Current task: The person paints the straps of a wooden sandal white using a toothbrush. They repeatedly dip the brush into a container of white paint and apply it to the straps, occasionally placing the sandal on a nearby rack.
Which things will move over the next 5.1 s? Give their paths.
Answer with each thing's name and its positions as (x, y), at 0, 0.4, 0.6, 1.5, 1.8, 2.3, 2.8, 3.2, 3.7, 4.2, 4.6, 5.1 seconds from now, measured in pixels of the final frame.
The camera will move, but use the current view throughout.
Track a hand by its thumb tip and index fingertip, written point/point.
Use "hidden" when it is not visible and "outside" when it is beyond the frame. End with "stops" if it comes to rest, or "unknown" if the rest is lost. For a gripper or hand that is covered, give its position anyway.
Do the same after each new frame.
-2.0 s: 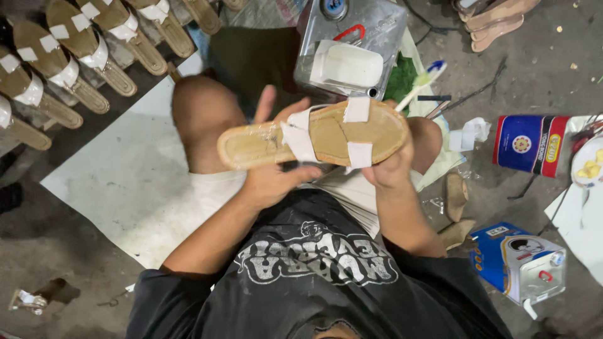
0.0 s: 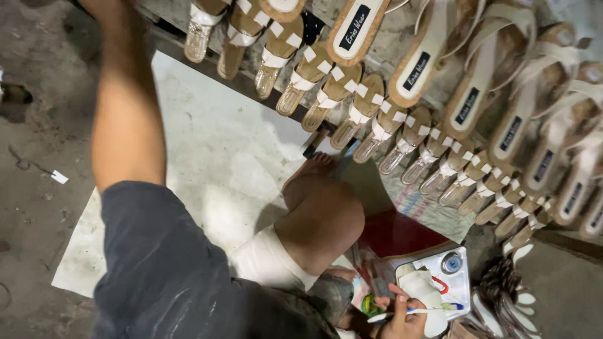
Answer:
tan sandal with white straps: hidden hidden (342, 90) (399, 300) (368, 276) (404, 282) (432, 315) (430, 317) (437, 336) outside outside outside
white and blue toothbrush: (416, 312) (410, 305) (398, 282) (385, 324) (432, 299) (432, 304) (411, 335) outside outside outside outside outside
right hand: (403, 297)/(410, 303) (397, 289)/(403, 292) (381, 268)/(374, 261) (356, 315)/(380, 317) (429, 302)/(435, 299) (432, 309)/(432, 303) outside/(414, 334) outside outside outside outside outside

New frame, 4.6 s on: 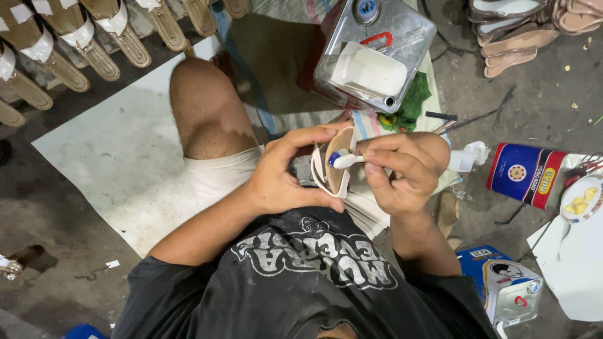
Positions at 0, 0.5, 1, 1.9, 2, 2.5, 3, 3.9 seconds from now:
tan sandal with white straps: (336, 162) (339, 178) (330, 170) (330, 168) (332, 177) (325, 177) (306, 142) (326, 153)
white and blue toothbrush: (364, 158) (375, 165) (376, 150) (368, 157) (381, 130) (419, 94) (416, 83) (359, 145)
left hand: (337, 210)/(332, 133) (332, 217)/(341, 130) (314, 157)/(337, 105) (309, 140)/(332, 92) (312, 145)/(340, 100) (310, 178)/(330, 132) (293, 131)/(309, 133) (316, 156)/(331, 148)
right hand: (367, 158)/(370, 151) (377, 165)/(381, 159) (385, 151)/(387, 142) (380, 155)/(382, 149) (387, 134)/(389, 126) (418, 102)/(421, 93) (395, 80)/(394, 76) (361, 147)/(364, 139)

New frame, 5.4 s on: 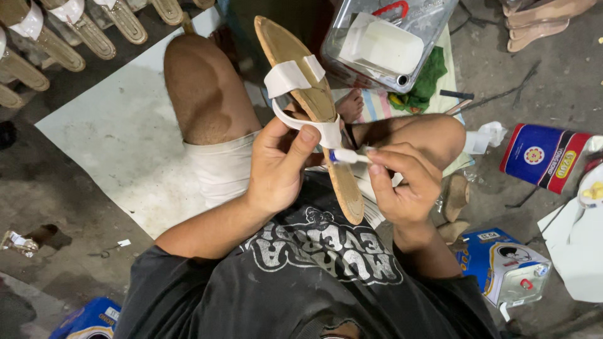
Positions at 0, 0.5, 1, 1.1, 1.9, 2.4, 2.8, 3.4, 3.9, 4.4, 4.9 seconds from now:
tan sandal with white straps: (313, 115) (311, 112) (347, 96) (349, 98) (313, 111) (317, 119) (323, 118) (327, 113) (351, 118) (356, 141) (349, 138)
white and blue toothbrush: (367, 159) (365, 166) (405, 177) (420, 153) (423, 63) (378, 138) (352, 160) (362, 178) (394, 119) (402, 108) (385, 133)
left hand: (308, 131)/(321, 116) (303, 123)/(319, 112) (330, 135)/(331, 116) (330, 150)/(322, 118) (328, 126)/(304, 96) (324, 131)/(304, 128) (326, 126)/(314, 129) (332, 124)/(319, 108) (330, 159)/(342, 115) (328, 176)/(350, 132) (321, 162)/(345, 120)
right hand: (373, 160)/(375, 154) (369, 166)/(374, 160) (381, 147)/(403, 143) (391, 132)/(410, 130) (404, 60)/(403, 54) (382, 142)/(379, 130) (352, 162)/(354, 151) (359, 174)/(361, 167) (398, 132)/(408, 119) (400, 117)/(412, 105) (387, 137)/(393, 131)

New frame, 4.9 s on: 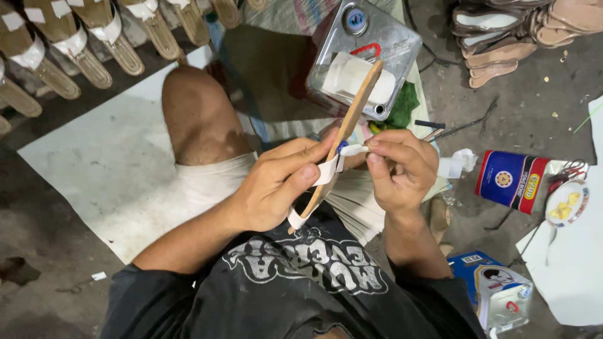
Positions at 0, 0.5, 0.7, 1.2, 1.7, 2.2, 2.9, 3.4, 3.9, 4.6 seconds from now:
tan sandal with white straps: (337, 149) (334, 145) (329, 137) (325, 133) (322, 128) (312, 122) (321, 123) (315, 123) (303, 117) (329, 128)
white and blue toothbrush: (368, 148) (373, 150) (360, 155) (361, 154) (351, 178) (357, 164) (349, 171) (338, 186) (391, 168) (448, 96)
left hand: (314, 169)/(333, 134) (311, 164)/(330, 128) (307, 157)/(324, 119) (302, 147)/(320, 115) (303, 146)/(317, 110) (296, 141)/(302, 102) (306, 136)/(314, 99) (294, 125)/(308, 97) (270, 114)/(291, 89) (330, 195)/(327, 148)
right hand: (370, 151)/(375, 146) (375, 148)/(382, 140) (361, 155)/(365, 153) (369, 157)/(371, 152) (354, 175)/(357, 171) (362, 166)/(365, 160) (353, 171)/(354, 166) (345, 185)/(344, 180) (380, 170)/(371, 155) (400, 127)/(397, 111)

